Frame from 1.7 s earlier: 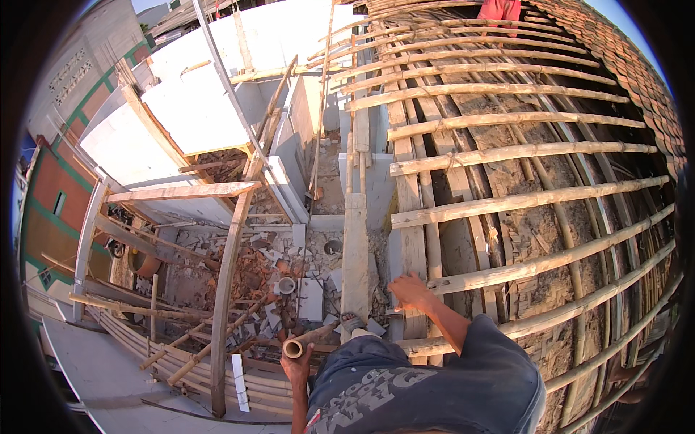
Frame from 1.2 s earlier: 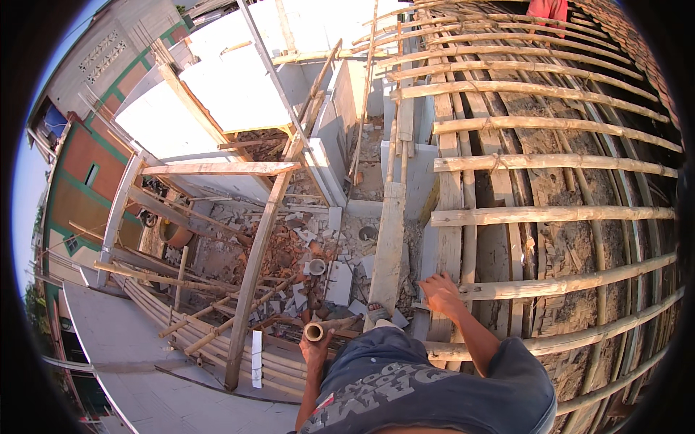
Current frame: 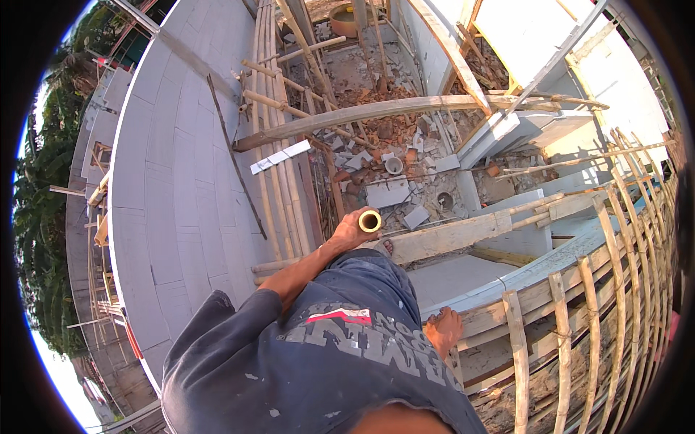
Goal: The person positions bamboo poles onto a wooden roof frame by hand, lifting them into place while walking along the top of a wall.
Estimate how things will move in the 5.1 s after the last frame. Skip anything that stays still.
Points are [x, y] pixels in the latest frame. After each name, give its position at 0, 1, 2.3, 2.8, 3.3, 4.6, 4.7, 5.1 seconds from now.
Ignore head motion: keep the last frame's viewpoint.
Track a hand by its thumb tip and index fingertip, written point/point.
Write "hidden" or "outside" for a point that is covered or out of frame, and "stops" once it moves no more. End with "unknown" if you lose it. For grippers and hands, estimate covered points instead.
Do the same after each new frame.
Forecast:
hollow bamboo pole: [370, 221] [354, 226] [306, 191] [300, 182] [291, 172] [318, 184] [323, 187] [339, 198]
left hand: [383, 235]/[378, 215] [364, 240]/[363, 218] [311, 202]/[316, 183] [305, 199]/[310, 182] [299, 192]/[305, 177] [270, 220]/[272, 211] stops
right hand: [435, 318]/[444, 312] [435, 319]/[443, 313] [443, 326]/[459, 309] [301, 220]/[322, 193] [286, 191]/[304, 171] [316, 192]/[329, 197] [321, 196]/[333, 203] [339, 208]/[346, 219]

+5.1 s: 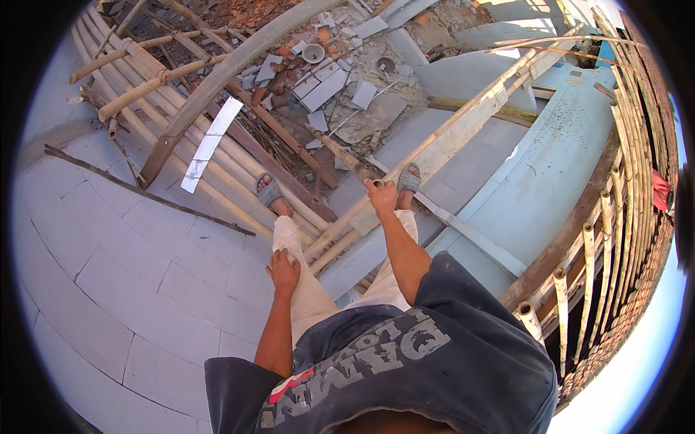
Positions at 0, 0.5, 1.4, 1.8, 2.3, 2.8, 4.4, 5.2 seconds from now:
hollow bamboo pole: [353, 164] [356, 155] [335, 156] [327, 152] [333, 177] [342, 179] hidden hidden
long tan bamboo pole: hidden hidden hidden hidden hidden hidden [468, 423] [478, 433]
left hand: [298, 261]/[286, 248] [301, 248]/[289, 237] [299, 245]/[287, 238] [295, 248]/[284, 240] [292, 249]/[284, 240] [291, 249]/[283, 240] [563, 299]/[575, 257] unknown
right hand: [367, 181]/[380, 186] [365, 170]/[379, 175] [344, 170]/[352, 177] [342, 165]/[345, 174] [343, 202]/[339, 209] [350, 202]/[344, 209] [426, 290]/[431, 282] [442, 406]/[440, 411]

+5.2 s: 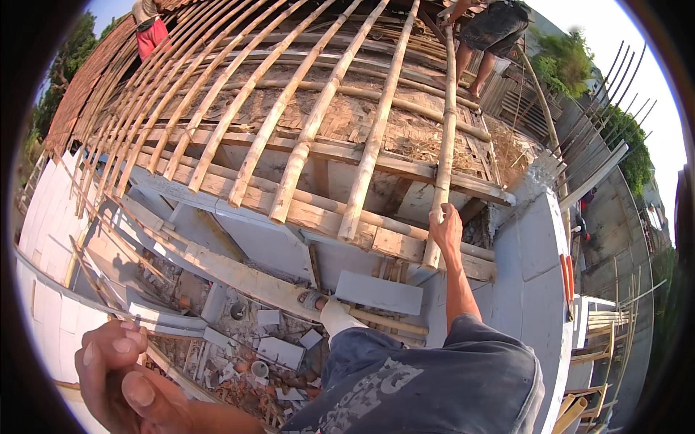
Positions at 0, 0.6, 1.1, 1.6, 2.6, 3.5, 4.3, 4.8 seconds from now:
long tan bamboo pole: [448, 132] [448, 140] [453, 157] [454, 149] [450, 120] [446, 109] [453, 89] [462, 142]
left hand: [124, 377]/[100, 335] [184, 414]/[41, 192] [469, 262]/[427, 127] [346, 337]/[336, 332] [323, 197]/[318, 180] [317, 141]/[308, 121] [323, 128]/[311, 110] [325, 124]/[313, 109]
right hand: [432, 213]/[444, 204] [443, 220]/[454, 215] [438, 231]/[449, 225] [436, 225]/[451, 222] [450, 128]/[468, 132] [439, 144]/[452, 148] [445, 101]/[460, 111] [451, 108]/[459, 114]

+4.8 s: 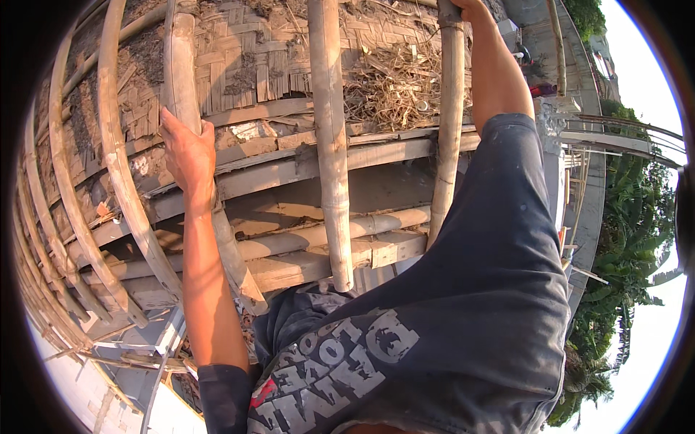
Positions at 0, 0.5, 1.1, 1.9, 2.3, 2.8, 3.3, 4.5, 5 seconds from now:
long tan bamboo pole: [452, 54] [457, 41] [469, 40] [523, 37] [542, 76] [530, 86] outside [553, 73] [571, 164]
right hand: outside outside outside [521, 6]/[526, 11] [523, 82]/[542, 78] [510, 103]/[534, 103] [500, 108]/[523, 109] [524, 111]/[538, 115] [541, 186]/[551, 179]

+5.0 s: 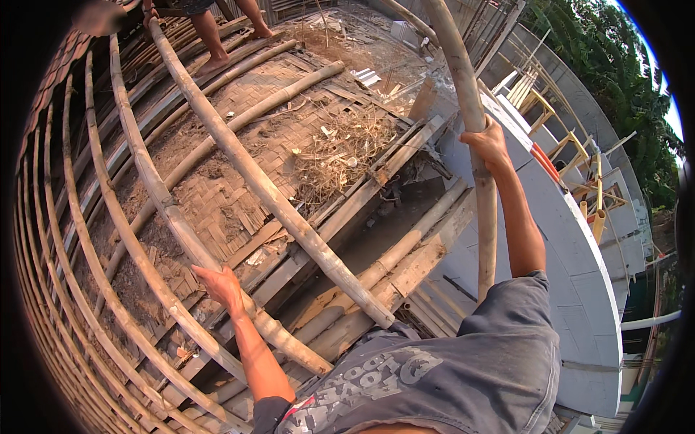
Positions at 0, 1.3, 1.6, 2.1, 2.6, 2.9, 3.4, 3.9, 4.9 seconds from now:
long tan bamboo pole: [469, 98] [475, 262] [462, 271] [492, 302] [468, 303] [470, 319] [466, 336] [447, 351] [412, 340]
left hand: [222, 264]/[191, 267] [521, 279]/[516, 256] [486, 301]/[479, 286] [473, 336]/[477, 309] [497, 329]/[494, 307] [469, 339]/[473, 319] [453, 346]/[461, 327] [376, 330]/[399, 316] [376, 320]/[387, 318]
right hand: [464, 137]/[470, 123] [438, 343]/[458, 338] [456, 350]/[481, 333] [481, 313]/[505, 304] [437, 329]/[460, 313] [532, 355]/[556, 325] [531, 346]/[557, 329] [463, 369]/[474, 372] [411, 353]/[416, 359]

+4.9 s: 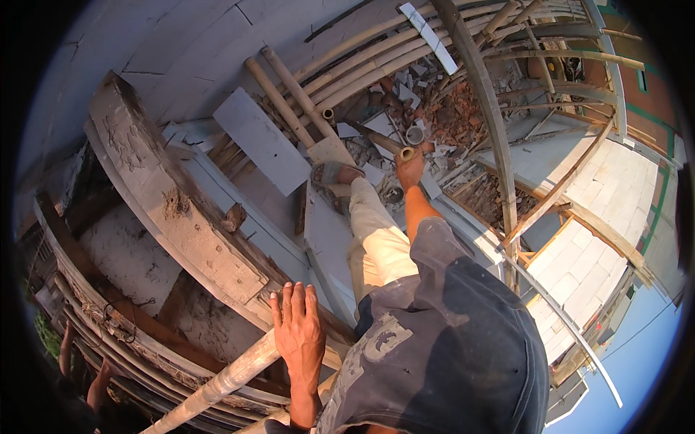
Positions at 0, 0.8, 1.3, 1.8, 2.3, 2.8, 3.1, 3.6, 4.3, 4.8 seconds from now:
long tan bamboo pole: [380, 140] [377, 125] [369, 119] [340, 109] [340, 109] hidden hidden hidden hidden hidden
long pale bamboo pole: [206, 395] [206, 395] [206, 395] [206, 395] [206, 395] [190, 410] [184, 404] [194, 409] [188, 401] [187, 391]
left hand: [308, 310]/[309, 287] [312, 311]/[308, 299] [312, 314]/[309, 300] [309, 311]/[308, 291] [311, 294]/[309, 276] [317, 269]/[313, 266] [315, 249]/[312, 241] [328, 277]/[318, 259] [298, 406]/[301, 414] [297, 407]/[294, 407]
right hand: [397, 154]/[411, 149] [399, 134]/[414, 130] [383, 131]/[392, 123] [345, 175]/[346, 163] [355, 187]/[356, 174] [267, 233]/[260, 213] [259, 354]/[220, 328] [266, 335]/[241, 325] [262, 338]/[240, 327] [255, 334]/[234, 317]

